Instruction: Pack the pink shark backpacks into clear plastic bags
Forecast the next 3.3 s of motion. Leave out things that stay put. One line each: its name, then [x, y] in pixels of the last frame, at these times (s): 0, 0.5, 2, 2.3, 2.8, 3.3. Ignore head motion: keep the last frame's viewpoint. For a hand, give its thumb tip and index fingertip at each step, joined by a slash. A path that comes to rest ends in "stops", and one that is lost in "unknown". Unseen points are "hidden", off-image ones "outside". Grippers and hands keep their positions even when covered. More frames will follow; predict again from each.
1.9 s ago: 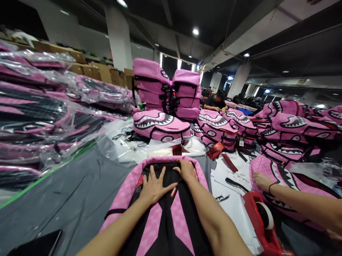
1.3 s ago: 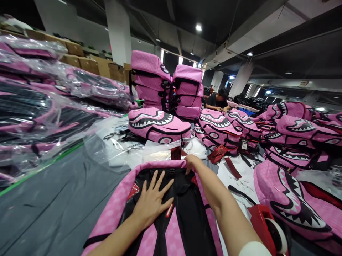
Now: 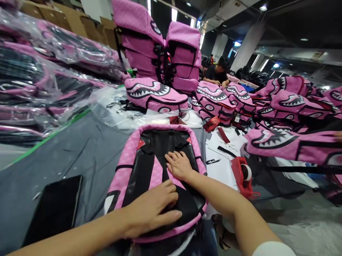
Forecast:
pink shark backpack: [159, 178] [161, 177] [165, 166] [167, 163] [164, 164] [161, 177]
clear plastic bag: hidden hidden [131, 113] [123, 110] [88, 94] [67, 163]
left hand: [181, 201]/[173, 204] [170, 191]/[179, 183] [174, 166]/[173, 148] [175, 167]/[171, 148] [154, 146]/[136, 135] [107, 184]/[110, 184]
right hand: [166, 164]/[164, 155] [161, 225]/[159, 221] [140, 121]/[138, 121] [140, 124]/[136, 121] [107, 110]/[108, 110] [104, 194]/[90, 178]

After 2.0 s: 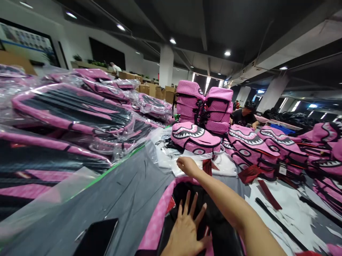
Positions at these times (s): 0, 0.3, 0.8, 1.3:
pink shark backpack: [195, 231] [197, 226] [199, 232] outside
clear plastic bag: [174, 156] [167, 152] [156, 145] [121, 213]
left hand: [207, 236]/[208, 205] [208, 238]/[206, 205] [192, 201]/[177, 184] [140, 255]/[141, 253]
right hand: [180, 165]/[178, 164] [176, 166]/[175, 163] [163, 158]/[163, 158] outside/[131, 239]

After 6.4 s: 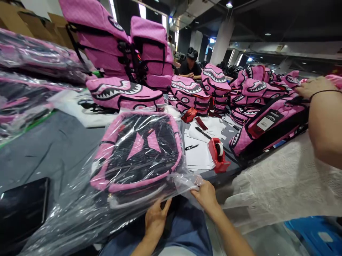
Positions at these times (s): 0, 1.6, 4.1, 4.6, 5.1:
clear plastic bag: [131, 171] [135, 164] [146, 171] [137, 175] [146, 174]
right hand: [192, 189]/[191, 184] [197, 223]/[194, 210] [211, 183]/[216, 191] [214, 194]/[218, 202] [206, 189]/[209, 194]

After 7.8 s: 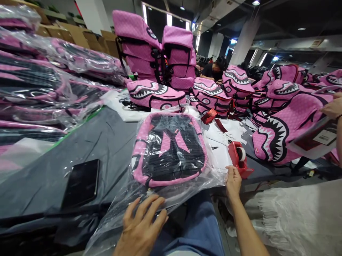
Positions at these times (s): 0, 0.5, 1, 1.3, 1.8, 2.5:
clear plastic bag: [168, 162] [171, 158] stops
left hand: [165, 213]/[166, 210] [159, 190]/[156, 191] [161, 188]/[160, 185] [160, 187]/[159, 190] [166, 177]/[150, 184] [164, 175]/[151, 184]
right hand: [230, 166]/[226, 169] [230, 167]/[225, 169] [231, 166]/[226, 169] [233, 167]/[227, 169] [225, 163]/[223, 167] [248, 163]/[247, 167]

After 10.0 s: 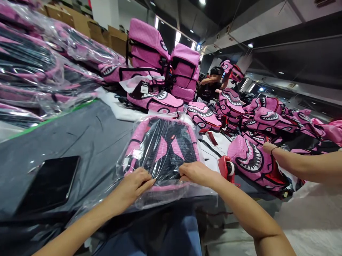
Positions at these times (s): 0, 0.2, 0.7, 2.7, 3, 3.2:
right hand: [180, 179]/[182, 178] [179, 180]/[182, 174] [195, 159]/[195, 160] [241, 182]/[237, 186] [236, 179]/[235, 186] [234, 179]/[234, 184]

